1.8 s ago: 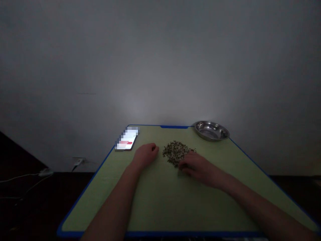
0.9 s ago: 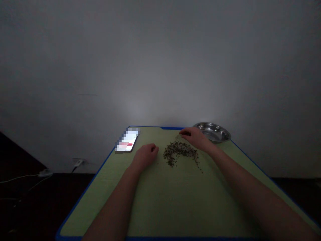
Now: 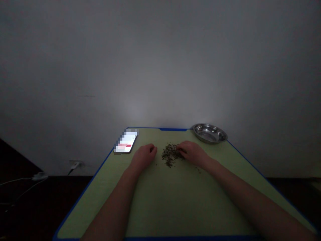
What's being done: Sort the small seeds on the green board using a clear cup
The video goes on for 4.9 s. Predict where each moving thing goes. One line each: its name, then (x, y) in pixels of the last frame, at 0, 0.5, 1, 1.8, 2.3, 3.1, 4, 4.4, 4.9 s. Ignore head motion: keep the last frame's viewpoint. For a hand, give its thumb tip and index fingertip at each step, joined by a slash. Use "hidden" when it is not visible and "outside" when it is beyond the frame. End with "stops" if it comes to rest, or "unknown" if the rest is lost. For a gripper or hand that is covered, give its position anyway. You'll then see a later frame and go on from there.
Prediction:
small clear plastic scraper: (179, 153) (185, 158) (199, 167) (183, 157) (188, 159) (185, 165) (180, 161) (176, 159) (171, 167)
right hand: (181, 151)/(176, 151) (190, 156)/(185, 157) (201, 164)/(198, 165) (185, 157)/(181, 157) (191, 156)/(187, 157) (186, 163)/(182, 163) (180, 158)/(177, 159) (175, 155)/(173, 156) (171, 160)/(167, 163)

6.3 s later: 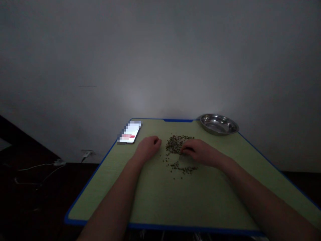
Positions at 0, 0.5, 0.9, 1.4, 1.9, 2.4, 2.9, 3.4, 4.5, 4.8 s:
small clear plastic scraper: (186, 160) (176, 150) (165, 151) (166, 166) (163, 171) (173, 168) (182, 166) (198, 161) (208, 168) (210, 172)
pile of mixed small seeds: (179, 145) (177, 144) (188, 147) (183, 144) stops
left hand: (160, 140)/(158, 146) (160, 140)/(158, 146) (156, 138)/(155, 144) (155, 136)/(154, 142) (156, 137)/(154, 143) (157, 137)/(156, 144) (159, 138)/(157, 144) stops
right hand: (184, 151)/(180, 155) (176, 147)/(174, 149) (164, 145)/(163, 147) (163, 160)/(161, 163) (159, 164)/(158, 167) (170, 161)/(168, 164) (180, 159)/(178, 163) (196, 155)/(192, 158) (209, 161)/(206, 164) (209, 165)/(207, 168)

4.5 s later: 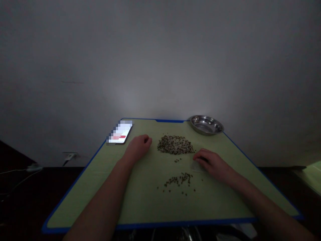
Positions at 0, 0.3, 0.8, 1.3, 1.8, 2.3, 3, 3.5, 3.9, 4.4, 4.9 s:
small clear plastic scraper: (197, 166) (198, 170) (197, 163) (191, 161) (205, 162) (187, 157) (174, 160) (185, 152) (190, 166) (193, 171) (189, 174)
right hand: (197, 160)/(195, 163) (198, 164)/(196, 167) (198, 157)/(194, 159) (192, 157)/(188, 159) (207, 156)/(203, 160) (187, 154)/(183, 153) (175, 156)/(171, 156) (186, 149)/(182, 149) (190, 161)/(186, 162) (195, 166)/(190, 166) (191, 169)/(186, 170)

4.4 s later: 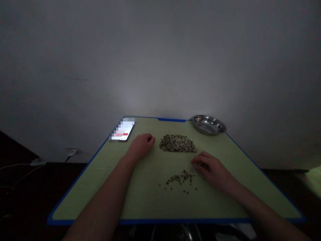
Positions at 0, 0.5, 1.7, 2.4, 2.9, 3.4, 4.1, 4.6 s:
small clear plastic scraper: (195, 169) (190, 172) (180, 163) (183, 169) (176, 176) (184, 172) (181, 166) (186, 162)
right hand: (196, 164)/(191, 165) (192, 168)/(187, 169) (183, 159)/(178, 159) (184, 163)/(180, 164) (177, 171)/(172, 171) (184, 165)/(180, 166) (182, 161)/(178, 161) (186, 159)/(182, 159)

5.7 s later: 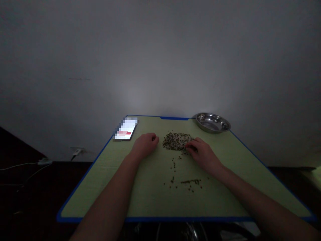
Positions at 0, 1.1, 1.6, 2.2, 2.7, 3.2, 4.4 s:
small clear plastic scraper: (187, 152) (183, 164) (181, 159) (177, 159) (179, 156) stops
right hand: (189, 148)/(185, 148) (185, 158)/(181, 158) (183, 154)/(180, 155) (179, 154)/(175, 154) (180, 152)/(177, 153) stops

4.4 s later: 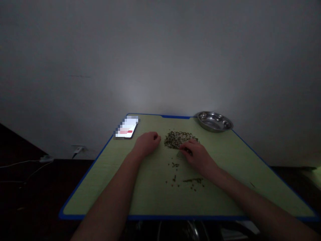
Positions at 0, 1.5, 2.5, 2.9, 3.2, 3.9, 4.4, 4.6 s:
small clear plastic scraper: (182, 154) (172, 156) (189, 177) (186, 179) (183, 174) (183, 171) (185, 165) (187, 162)
right hand: (183, 150)/(180, 151) (171, 151)/(168, 153) (191, 170)/(186, 172) (188, 173)/(182, 175) (185, 169)/(181, 169) (185, 166)/(180, 167) (188, 161)/(185, 162) (189, 158)/(186, 159)

